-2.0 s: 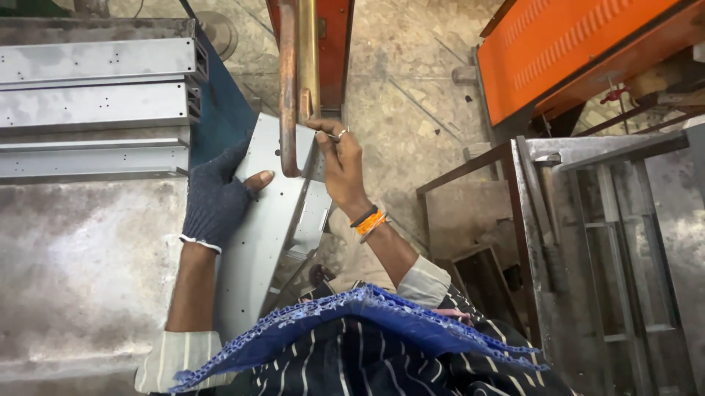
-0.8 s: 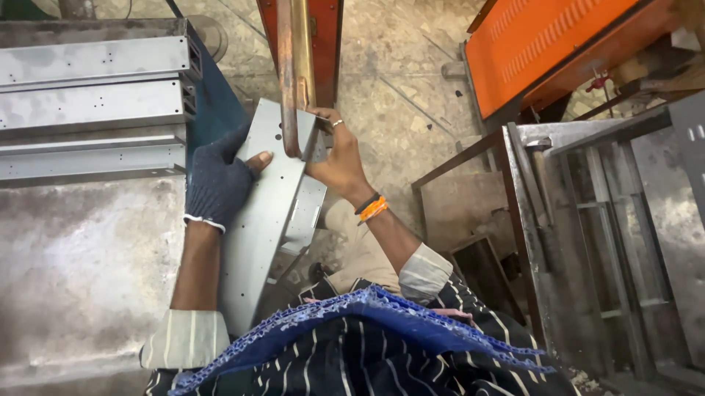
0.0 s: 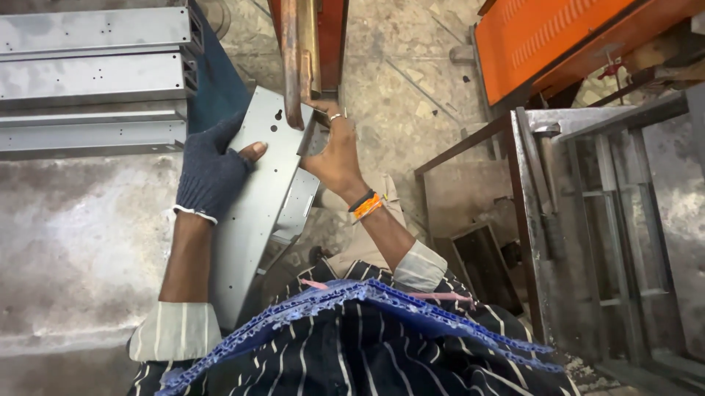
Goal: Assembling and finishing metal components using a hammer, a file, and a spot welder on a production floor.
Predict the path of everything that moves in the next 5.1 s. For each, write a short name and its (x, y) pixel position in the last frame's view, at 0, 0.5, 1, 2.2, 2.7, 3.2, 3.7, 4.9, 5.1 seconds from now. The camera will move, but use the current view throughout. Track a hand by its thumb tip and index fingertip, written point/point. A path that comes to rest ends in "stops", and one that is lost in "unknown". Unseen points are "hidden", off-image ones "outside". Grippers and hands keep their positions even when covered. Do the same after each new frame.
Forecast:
grey sheet-metal frame: (260, 200) (260, 205) (266, 204) (259, 200) (259, 203) (260, 207) (258, 198) (262, 182) (251, 185)
left hand: (262, 146)/(253, 117) (265, 151)/(254, 124) (269, 151)/(254, 122) (266, 149)/(252, 116) (266, 151)/(252, 118) (267, 158)/(255, 132) (267, 150)/(255, 120) (272, 128)/(261, 103) (274, 130)/(261, 108)
right hand: (286, 150)/(308, 102) (300, 160)/(303, 105) (315, 121)/(309, 111) (291, 156)/(311, 107) (293, 159)/(312, 110) (289, 164)/(313, 116) (291, 158)/(311, 109) (298, 144)/(323, 101) (300, 148)/(325, 104)

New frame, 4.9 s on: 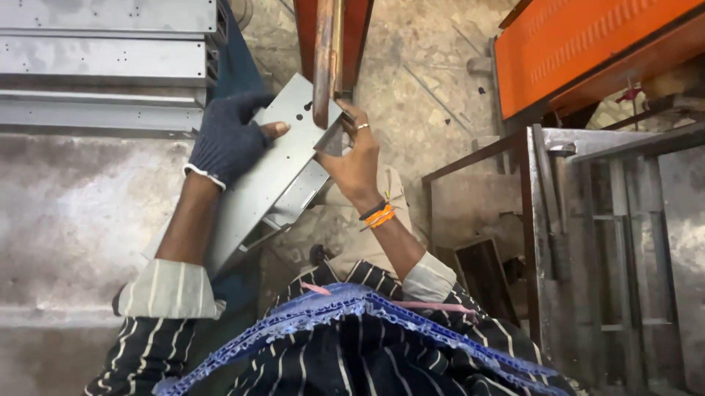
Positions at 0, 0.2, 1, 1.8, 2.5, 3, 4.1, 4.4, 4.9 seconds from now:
grey sheet-metal frame: (271, 178) (260, 180) (224, 158) (253, 186) (306, 219) (355, 208) (309, 213) stops
hammer: (562, 181) (562, 181) (562, 181) (562, 181) (562, 181) (545, 170) (389, 196) (367, 198) (355, 199)
small metal plate: hidden hidden hidden hidden hidden (366, 130) (256, 170) stops
left hand: (285, 126)/(277, 100) (288, 128)/(276, 104) (268, 87)/(254, 88) (251, 93)/(245, 128) (341, 152)/(328, 128) (370, 139)/(363, 153) (288, 148)/(287, 148) (282, 148)/(281, 149) (288, 150)/(285, 149)
right hand: (310, 143)/(339, 103) (311, 147)/(340, 106) (302, 168)/(328, 115) (341, 134)/(337, 122) (378, 139)/(380, 137) (532, 174)/(553, 171) (387, 175)/(378, 176) (364, 178)/(359, 181) (349, 186)/(354, 173)

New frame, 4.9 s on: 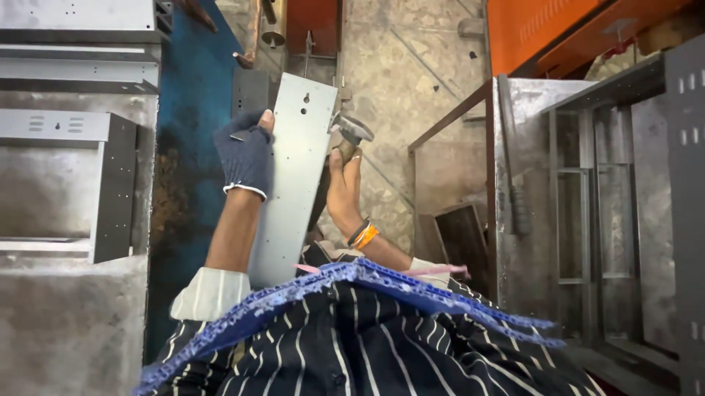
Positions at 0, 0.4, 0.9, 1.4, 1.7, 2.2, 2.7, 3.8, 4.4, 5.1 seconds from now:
grey sheet-metal frame: (290, 181) (286, 179) (284, 180) (298, 179) (321, 169) (369, 172) (366, 187) outside outside outside
hammer: (340, 163) (336, 162) (355, 158) (408, 158) (501, 106) (511, 118) (526, 139) stops
small metal plate: (238, 137) (232, 137) (226, 140) (241, 141) (253, 140) (307, 127) (366, 120) hidden hidden hidden
left hand: (270, 115)/(267, 114) (268, 115)/(268, 119) (261, 115)/(259, 116) (273, 118)/(273, 119) (286, 119)/(285, 121) (340, 115)/(338, 112) (400, 126)/(393, 135) (580, 182)/(579, 192) (601, 188)/(590, 203) (636, 201)/(622, 216)
right hand: (335, 151)/(340, 138) (336, 153)/(338, 148) (348, 151)/(343, 158) (404, 139)/(408, 138) (486, 116)/(509, 97) (493, 145)/(515, 130) (407, 184)/(415, 154) (652, 334)/(704, 359) outside outside

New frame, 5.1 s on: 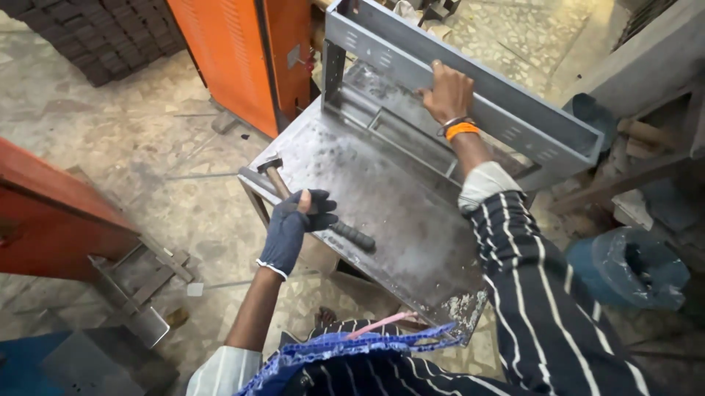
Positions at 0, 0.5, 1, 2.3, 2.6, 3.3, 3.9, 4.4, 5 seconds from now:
grey sheet-metal frame: (452, 110) (455, 90) (460, 101) outside stops
left hand: (303, 192)/(324, 196) (306, 191)/(326, 198) (259, 214)/(286, 219) outside outside outside (96, 381)/(95, 387) outside outside
right hand: (417, 92)/(435, 72) (421, 68)/(438, 52) (439, 72)/(456, 60) outside/(71, 389) outside outside (134, 332)/(130, 342) (28, 386)/(23, 380) outside

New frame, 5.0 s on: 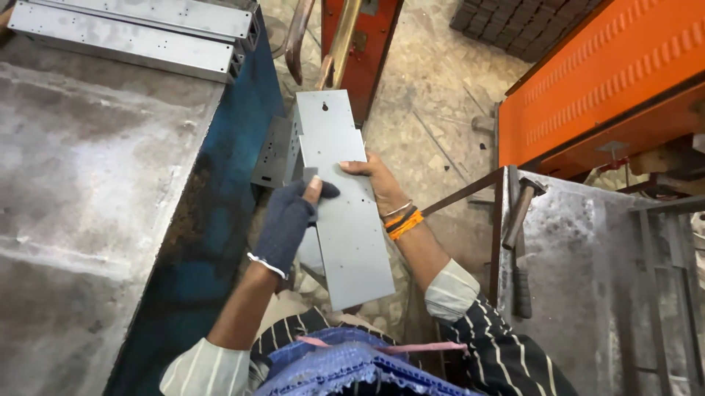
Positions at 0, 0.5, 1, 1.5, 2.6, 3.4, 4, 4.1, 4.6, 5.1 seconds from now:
grey sheet-metal frame: (342, 200) (315, 193) (319, 192) (333, 182) (342, 186) (337, 191) (335, 190) (333, 189) (333, 192) (335, 197)
small metal plate: (311, 176) (295, 177) (301, 181) (288, 112) hidden hidden hidden hidden hidden hidden
left hand: (318, 179)/(333, 197) (301, 183)/(319, 202) (304, 192)/(312, 202) (289, 118)/(288, 114) (315, 97)/(318, 94) (323, 97)/(327, 95) (318, 100)/(324, 99) (321, 100)/(324, 100) (319, 102)/(322, 98) (332, 106)/(334, 99)
right hand: (344, 166)/(332, 152) (337, 149)/(332, 139) (297, 175)/(339, 118) (312, 178)/(337, 117) (313, 168)/(343, 117) (311, 170)/(344, 122) (313, 171)/(346, 121) (314, 170)/(345, 119) (315, 175)/(345, 122) (323, 179)/(351, 128)

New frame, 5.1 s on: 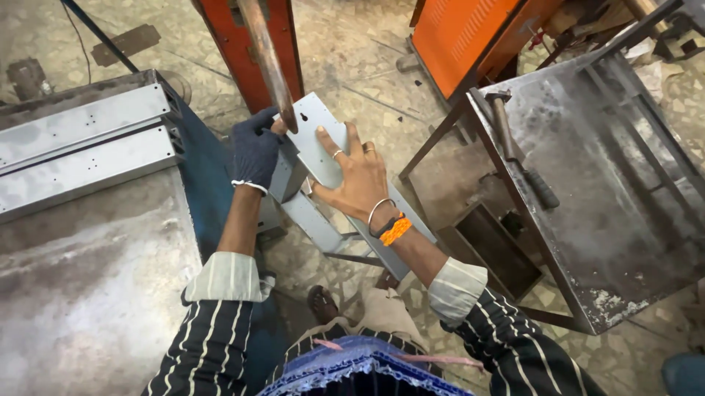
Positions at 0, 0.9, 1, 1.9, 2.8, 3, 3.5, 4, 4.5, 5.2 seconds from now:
left hand: (284, 119)/(281, 113) (279, 116)/(276, 110) (280, 115)/(278, 107) (271, 117)/(268, 105) (271, 128)/(262, 115) (274, 130)/(265, 118) (280, 138)/(280, 123) (273, 138)/(269, 123) (276, 135)/(279, 121) (276, 132)/(282, 121)
right hand: (315, 186)/(314, 127) (316, 181)/(315, 123) (316, 181)/(316, 123) (321, 180)/(309, 122) (321, 183)/(311, 128) (324, 187)/(314, 132) stops

